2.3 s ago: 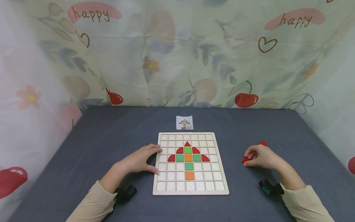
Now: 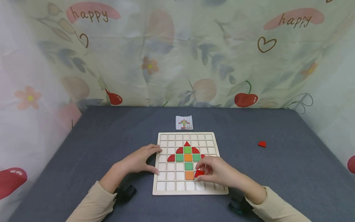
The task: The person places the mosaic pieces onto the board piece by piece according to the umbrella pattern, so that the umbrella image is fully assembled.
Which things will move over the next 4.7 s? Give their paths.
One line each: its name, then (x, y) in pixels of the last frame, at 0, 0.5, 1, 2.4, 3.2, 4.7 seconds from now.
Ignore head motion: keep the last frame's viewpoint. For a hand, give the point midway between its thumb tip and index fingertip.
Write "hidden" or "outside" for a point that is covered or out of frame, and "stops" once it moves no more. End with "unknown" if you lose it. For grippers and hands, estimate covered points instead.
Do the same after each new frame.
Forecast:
red quarter-circle mosaic piece: (199, 174) (194, 181) (190, 185) stops
red quarter-circle mosaic piece: (262, 144) (262, 144) (262, 144) (262, 144) (264, 142) (230, 143)
right hand: (196, 173) (190, 181) (188, 183) (228, 144) (257, 141) (226, 142)

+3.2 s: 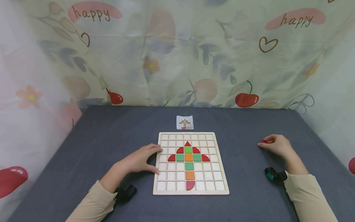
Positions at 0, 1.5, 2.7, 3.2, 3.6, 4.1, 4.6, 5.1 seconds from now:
red quarter-circle mosaic piece: (265, 142) (231, 143) (203, 162) (195, 169) (190, 176) (184, 182) (181, 185) (182, 184)
right hand: (258, 141) (227, 142) (200, 161) (192, 169) (187, 175) (181, 181) stops

